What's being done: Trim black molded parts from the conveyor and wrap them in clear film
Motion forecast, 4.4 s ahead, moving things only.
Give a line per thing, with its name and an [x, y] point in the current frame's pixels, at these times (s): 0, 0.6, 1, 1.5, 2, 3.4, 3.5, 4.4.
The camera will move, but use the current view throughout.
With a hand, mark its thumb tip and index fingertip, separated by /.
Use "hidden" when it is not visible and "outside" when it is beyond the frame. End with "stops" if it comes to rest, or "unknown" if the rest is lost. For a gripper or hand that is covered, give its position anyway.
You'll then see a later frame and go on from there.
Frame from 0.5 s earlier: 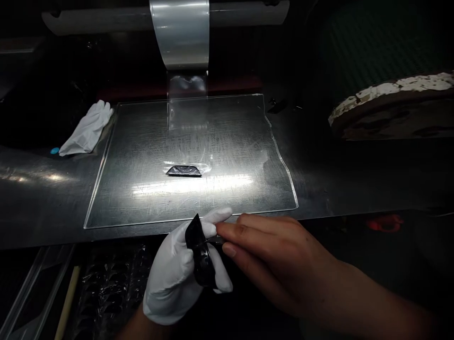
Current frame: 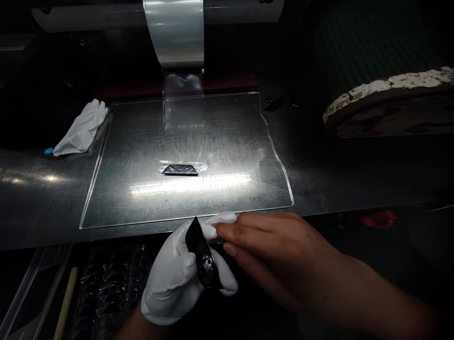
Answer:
cream-handled trimming knife: [218, 243] [220, 250] [221, 260] [220, 245] [228, 256] [233, 221] [235, 216] [218, 235]
black molded part: [202, 254] [202, 257] [203, 252] [202, 256] [202, 251] [210, 255] [208, 252] [195, 242]
left hand: [195, 252]/[217, 231] [197, 246]/[222, 233] [198, 242]/[219, 229] [194, 248]/[222, 232] [195, 240]/[217, 225] [215, 247]/[223, 242] [207, 244]/[220, 236] [192, 238]/[202, 209]
right hand: [231, 252]/[207, 240] [236, 255]/[212, 246] [238, 263]/[211, 255] [237, 256]/[212, 239] [248, 262]/[220, 245] [238, 226]/[221, 207] [245, 220]/[227, 203] [237, 240]/[218, 230]

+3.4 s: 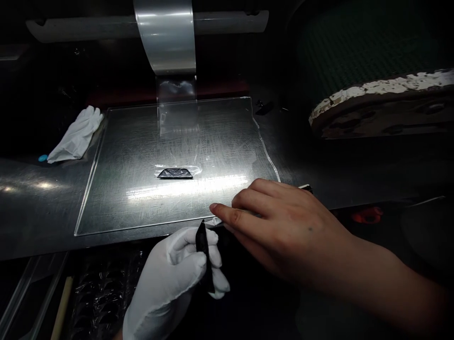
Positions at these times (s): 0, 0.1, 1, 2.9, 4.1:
cream-handled trimming knife: [226, 222] [227, 217] [213, 236] [216, 240] [218, 251]
black molded part: [204, 255] [202, 253] [190, 243] [181, 228] [186, 232]
left hand: [208, 248]/[217, 243] [201, 245]/[214, 237] [187, 239]/[196, 212] [180, 221]/[189, 212] [183, 230]/[188, 215]
right hand: [230, 226]/[215, 208] [236, 221]/[219, 205] [230, 240]/[212, 231] [236, 245]/[224, 243] [236, 255]/[226, 256]

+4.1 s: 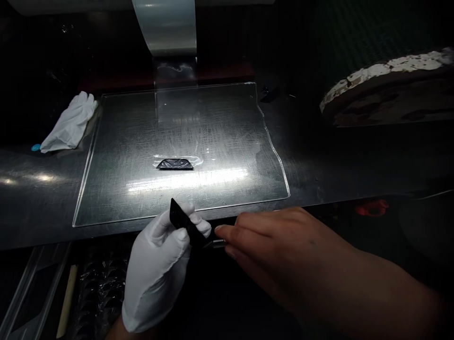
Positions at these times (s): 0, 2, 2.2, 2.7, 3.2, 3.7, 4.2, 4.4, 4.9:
cream-handled trimming knife: [220, 243] hidden hidden [328, 160] [328, 160] [328, 160] [328, 160] [328, 160] [317, 156]
black molded part: [187, 224] hidden hidden hidden hidden [199, 224] [182, 151] stops
left hand: [183, 221]/[188, 206] [154, 196]/[155, 193] unknown

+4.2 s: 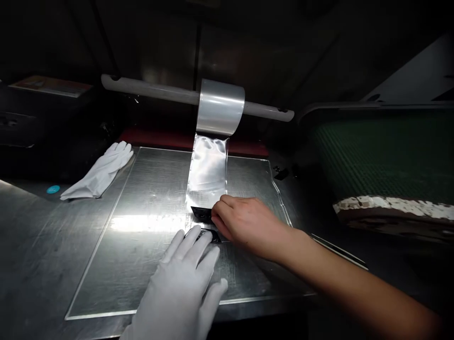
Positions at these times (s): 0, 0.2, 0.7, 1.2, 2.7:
cream-handled trimming knife: [339, 250] [339, 250] [330, 244] [310, 238] [339, 247]
left hand: [222, 278]/[223, 248] [220, 275]/[220, 247] [189, 264]/[194, 235] [189, 224]/[191, 208] [204, 232]/[215, 228]
right hand: [217, 214]/[222, 216] [212, 214]/[218, 218] [333, 255]/[328, 238] [303, 246]/[297, 235] [304, 246]/[290, 233]

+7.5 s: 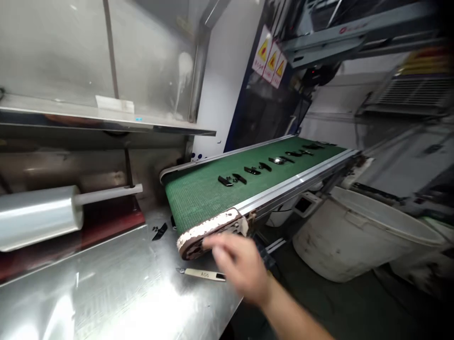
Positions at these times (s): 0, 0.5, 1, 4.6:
black molded part with sprue: [231, 179] [224, 182] outside hidden
right hand: [211, 244]/[199, 243] [220, 173]/[222, 169] outside outside

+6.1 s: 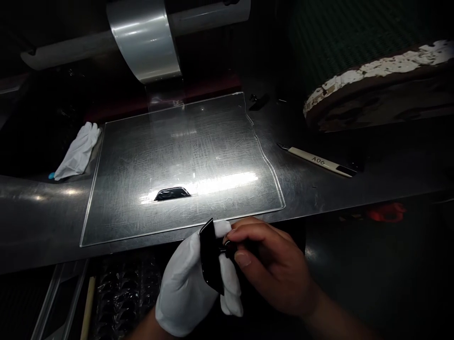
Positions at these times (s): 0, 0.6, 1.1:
left hand: [191, 234]/[227, 222] [200, 252]/[230, 238] [214, 259]/[235, 246]
right hand: [235, 254]/[230, 240] [246, 259]/[239, 248] [240, 253]/[232, 247]

